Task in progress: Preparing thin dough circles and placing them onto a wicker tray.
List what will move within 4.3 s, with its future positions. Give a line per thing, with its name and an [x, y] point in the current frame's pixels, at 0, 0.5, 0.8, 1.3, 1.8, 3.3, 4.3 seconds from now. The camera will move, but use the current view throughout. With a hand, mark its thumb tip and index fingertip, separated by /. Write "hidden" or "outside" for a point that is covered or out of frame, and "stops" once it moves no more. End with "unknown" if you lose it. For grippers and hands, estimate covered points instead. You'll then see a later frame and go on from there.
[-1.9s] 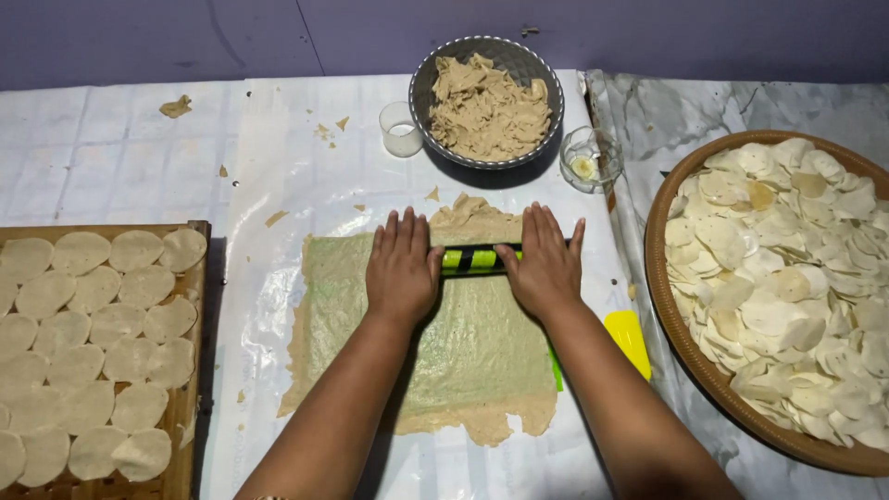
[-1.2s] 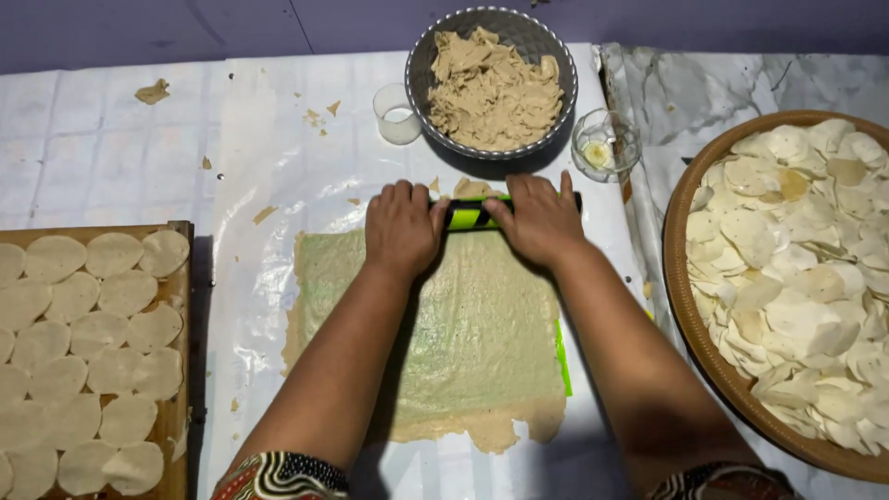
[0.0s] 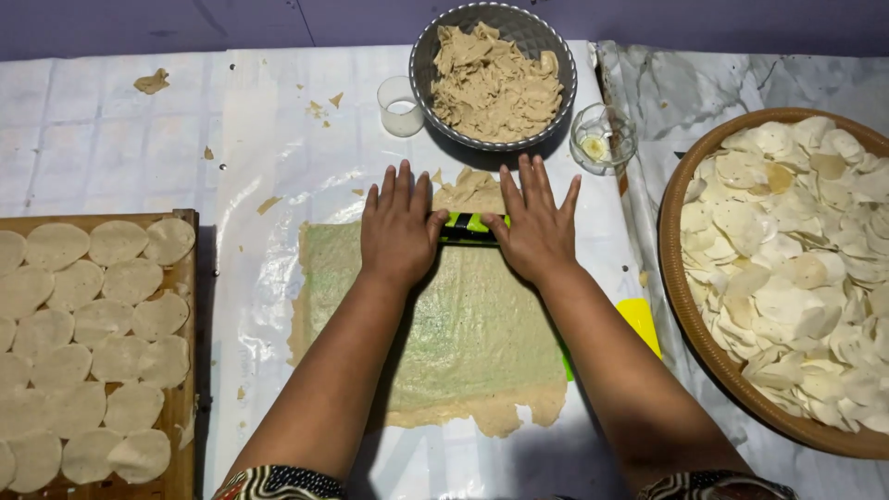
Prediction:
green and black striped rolling pin: [468, 226] [457, 276] [465, 318] [456, 336] [451, 383] [264, 320] [264, 322]
yellow plastic spatula: [640, 328] [640, 328] [640, 328] [640, 328] [625, 349] [364, 390] [600, 381]
left hand: [448, 210]/[423, 175] [424, 218]/[415, 189] [436, 313]/[433, 278] [438, 338]/[418, 294] [418, 455]/[418, 420] [279, 468]/[270, 437] [292, 465]/[286, 435]
right hand: [483, 212]/[504, 171] [504, 238]/[522, 207] [492, 332]/[512, 286] [498, 332]/[507, 294] [610, 418]/[623, 387] [383, 424]/[383, 424] [636, 427]/[632, 427]

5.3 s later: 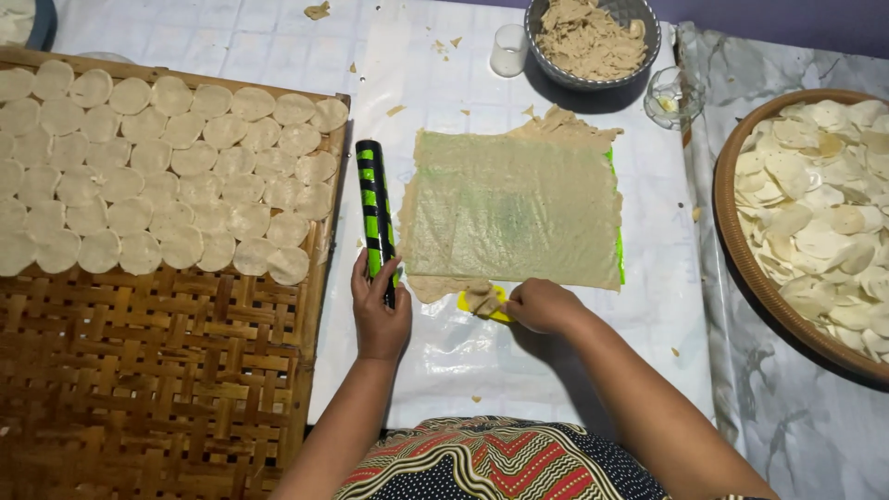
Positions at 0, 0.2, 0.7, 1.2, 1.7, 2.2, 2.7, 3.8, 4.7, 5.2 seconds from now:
green and black striped rolling pin: [376, 222] [380, 223] [376, 217] [371, 225] [356, 223] stops
yellow plastic spatula: [497, 308] [464, 313] [481, 304] [562, 282] [654, 232] [549, 136] [557, 109] [511, 81] [660, 170] [688, 190]
translucent round dough cutter: [510, 50] [510, 50] [510, 50] [510, 50] [510, 50] [510, 50] [510, 50] [510, 50] [514, 51] [512, 111]
clump of dough trimmings: [479, 296] [444, 297] [483, 303] [520, 326] [533, 328] [461, 144] [460, 105] [488, 96] [486, 106] [486, 106]
left hand: [400, 288]/[401, 259] [403, 284]/[401, 259] [398, 282]/[401, 259] [426, 288]/[414, 258] [517, 324]/[528, 315] [451, 150]/[456, 131] [452, 109]/[457, 89] [485, 69]/[473, 52] [533, 62]/outside [537, 100]/[519, 50]
right hand: [509, 307]/[516, 316] [470, 305]/[477, 313] [508, 318]/[510, 322] [567, 306]/[561, 277] [662, 261]/[664, 253] [556, 153]/[559, 152] [568, 120]/[564, 133] [517, 112]/[520, 98] [664, 226]/[666, 200] [682, 258]/[700, 220]

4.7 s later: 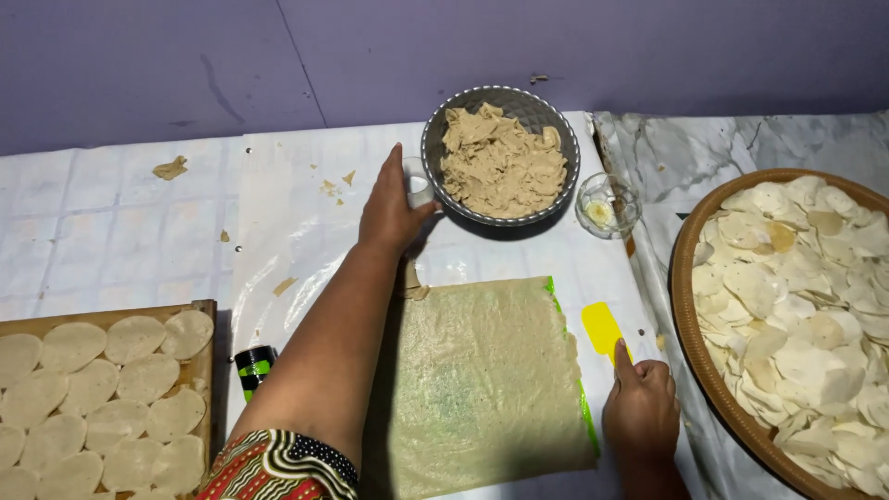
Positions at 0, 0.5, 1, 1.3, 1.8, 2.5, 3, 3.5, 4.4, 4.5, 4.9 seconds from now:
yellow plastic spatula: [607, 339] [644, 372] [653, 407] stops
translucent round dough cutter: [415, 183] [424, 277] [554, 431] [552, 423] [567, 439] [551, 414] [564, 383] [545, 372] [540, 334] [534, 333] [531, 329]
left hand: [438, 212]/[395, 145] [449, 292]/[414, 247] [582, 488]/[570, 409] [578, 481]/[568, 406] [552, 498]/[537, 424] outside/[478, 496] outside/[477, 495] outside/[474, 494] stops
right hand: [623, 378]/[618, 346] [651, 420]/[661, 377] [681, 479]/[689, 442] outside/[688, 468] [600, 482]/[604, 435] [543, 456]/[556, 429] [562, 410]/[576, 387] [535, 398]/[552, 384] [536, 351]/[548, 325] [529, 351]/[542, 330] [522, 352]/[536, 335]

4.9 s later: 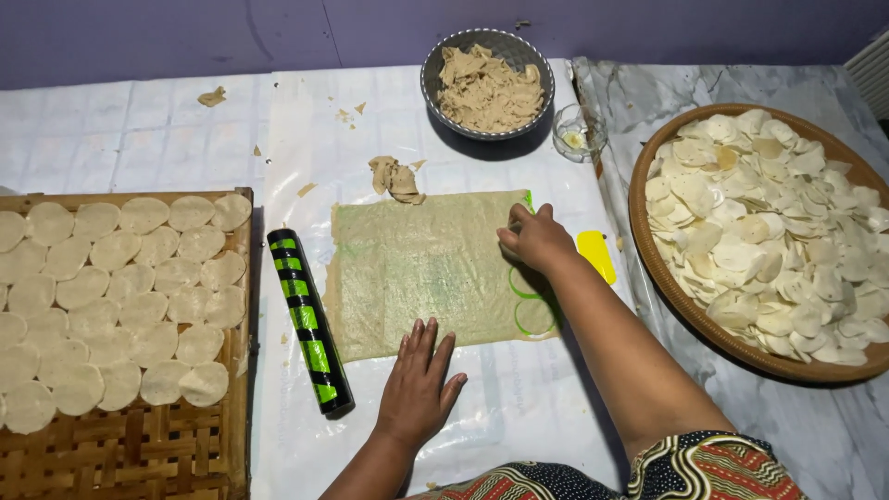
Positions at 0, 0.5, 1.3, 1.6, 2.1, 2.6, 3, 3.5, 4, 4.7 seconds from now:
translucent round dough cutter: [515, 236] [514, 241] [506, 204] [504, 205] [474, 195] [466, 195] [475, 193] [485, 227] [480, 225] [500, 256]
left hand: [465, 376]/[449, 333] [463, 375]/[446, 333] [462, 372]/[444, 330] [462, 372]/[444, 330] [462, 371]/[443, 330] [450, 370]/[442, 329] [456, 400]/[443, 354] stops
right hand: [501, 234]/[514, 225] [500, 236]/[511, 224] [494, 198]/[507, 191] [492, 195]/[507, 191] [459, 181]/[472, 176] [451, 190]/[462, 181] [462, 183]/[471, 174] [471, 218]/[480, 210] [465, 223]/[478, 211] [487, 252]/[495, 239]

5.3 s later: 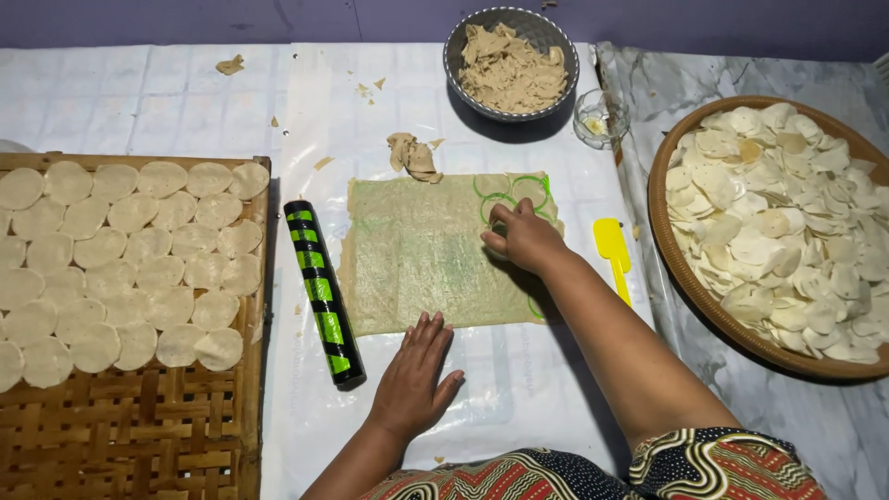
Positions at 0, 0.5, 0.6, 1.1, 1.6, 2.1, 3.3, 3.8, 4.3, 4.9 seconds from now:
green and black striped rolling pin: [324, 293] [324, 293] [324, 293] [324, 293] [324, 293] [324, 293] [309, 269] [312, 268] stops
translucent round dough cutter: [500, 237] [515, 260] [514, 269] [507, 273] [499, 287] [481, 300] [466, 261] [464, 259] [463, 225] [458, 223]
left hand: [462, 371]/[448, 326] [459, 368]/[448, 325] [459, 369]/[449, 326] [460, 370]/[448, 327] [455, 364]/[449, 324] [446, 360]/[445, 323] [342, 332]/[339, 302] [354, 329]/[339, 291] stops
right hand: [482, 237]/[494, 222] [501, 253]/[510, 241] [502, 262]/[510, 249] [493, 276]/[502, 259] [489, 282]/[496, 263] [462, 305]/[479, 285] [450, 262]/[464, 246] [449, 260]/[462, 245] [447, 219]/[460, 206] [441, 220]/[456, 207]

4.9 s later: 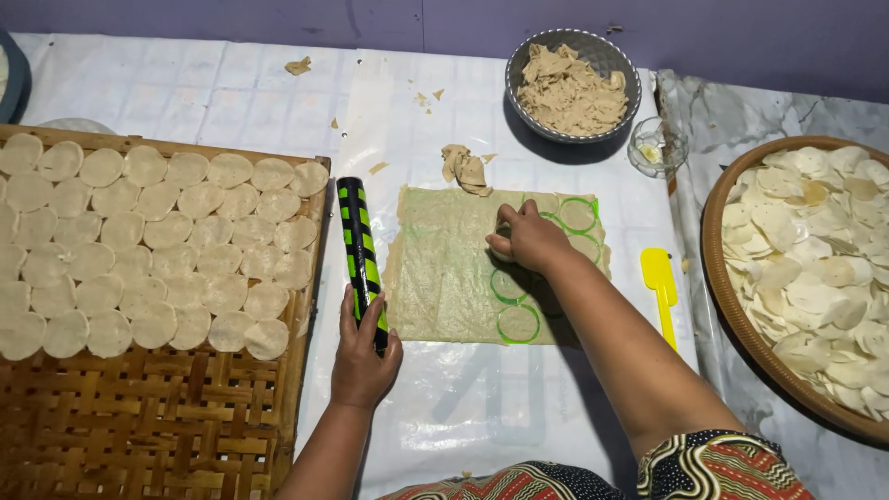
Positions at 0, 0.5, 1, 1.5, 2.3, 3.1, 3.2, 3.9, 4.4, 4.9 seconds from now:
translucent round dough cutter: [504, 240] [510, 204] [498, 202] [476, 178] [453, 180] [467, 181] [467, 188] [458, 185] [466, 193] [468, 216]
clump of dough trimmings: [465, 169] [465, 169] [465, 169] [465, 169] [455, 145] [485, 138] stops
right hand: [488, 235]/[503, 225] [492, 198]/[506, 182] [483, 198]/[495, 185] [467, 155]/[478, 157] [443, 152]/[464, 150] [457, 174]/[468, 152] [458, 185]/[468, 161] [445, 189]/[452, 166] [452, 187]/[464, 172] [453, 224]/[461, 204]

